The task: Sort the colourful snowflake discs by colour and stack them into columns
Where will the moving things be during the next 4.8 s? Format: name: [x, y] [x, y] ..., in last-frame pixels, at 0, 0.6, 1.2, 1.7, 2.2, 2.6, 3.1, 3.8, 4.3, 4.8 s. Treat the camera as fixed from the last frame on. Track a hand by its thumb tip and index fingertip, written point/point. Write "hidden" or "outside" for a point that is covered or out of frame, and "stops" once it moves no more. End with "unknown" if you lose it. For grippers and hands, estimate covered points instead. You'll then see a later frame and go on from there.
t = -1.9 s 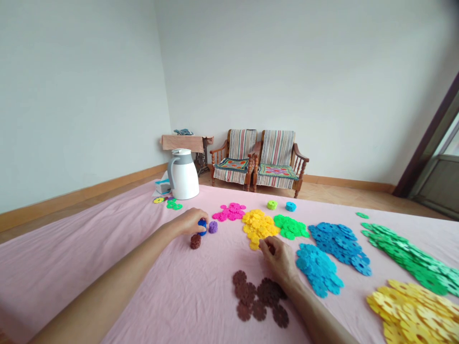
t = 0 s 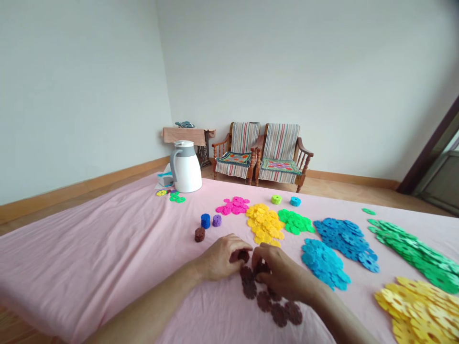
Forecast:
brown snowflake disc: [262, 270] [260, 252] [249, 247] [248, 249] [242, 257] [241, 258] [251, 242] [245, 245] stops
left hand: [241, 261]/[256, 254] [241, 255]/[254, 239] [243, 255]/[253, 231] [242, 255]/[249, 234] [233, 241]/[241, 236] [234, 241]/[240, 239] [238, 249]/[245, 240] [241, 251]/[249, 228] [243, 254]/[248, 227] [240, 255]/[249, 228]
right hand: [268, 275]/[256, 273] [264, 248]/[259, 250] [254, 251]/[248, 244] [259, 255]/[250, 245] [252, 262]/[243, 258] [245, 262]/[239, 260] [254, 245]/[252, 256] [257, 250]/[249, 248] [260, 253]/[250, 253] [257, 256]/[252, 256]

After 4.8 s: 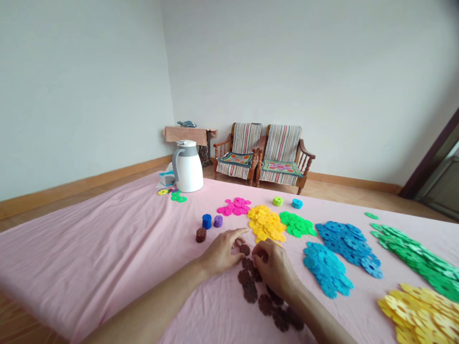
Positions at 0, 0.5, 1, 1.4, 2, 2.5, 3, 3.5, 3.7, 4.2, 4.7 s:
brown snowflake disc: [247, 264] [246, 263] [246, 263] [246, 249] [244, 249] [244, 249] [244, 249] hidden hidden hidden hidden
brown snowflake disc: hidden hidden hidden [258, 277] [258, 277] [257, 277] [252, 253] [245, 248] stops
right hand: [259, 258]/[253, 258] [253, 265]/[251, 264] [253, 262]/[252, 261] [254, 246]/[253, 249] [261, 252]/[252, 252] [267, 285]/[260, 274] [258, 255]/[257, 256] [253, 248]/[252, 247] [256, 249]/[252, 247] [258, 252]/[253, 254] [251, 289]/[244, 281]

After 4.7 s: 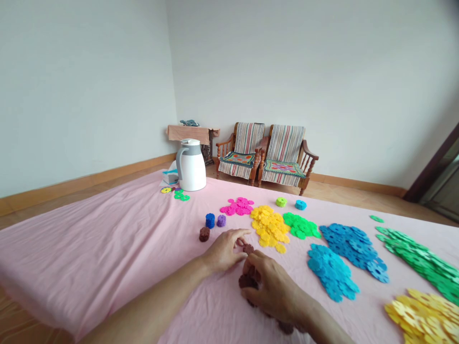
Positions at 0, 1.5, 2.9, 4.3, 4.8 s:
brown snowflake disc: hidden [293, 289] [261, 246] [248, 248] [248, 248]
right hand: [255, 290]/[248, 282] [307, 320]/[289, 283] [261, 254]/[256, 250] [267, 281]/[254, 272] [262, 284]/[250, 281]

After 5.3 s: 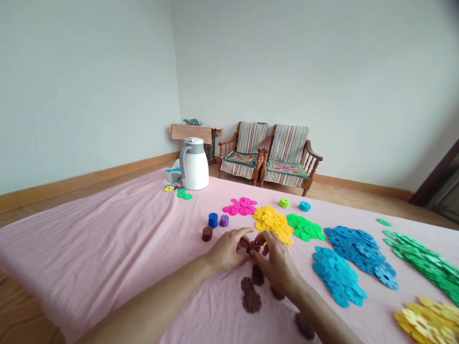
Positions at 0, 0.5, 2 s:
right hand: [257, 252]/[257, 249] [265, 256]/[262, 257] [259, 246]/[257, 243]

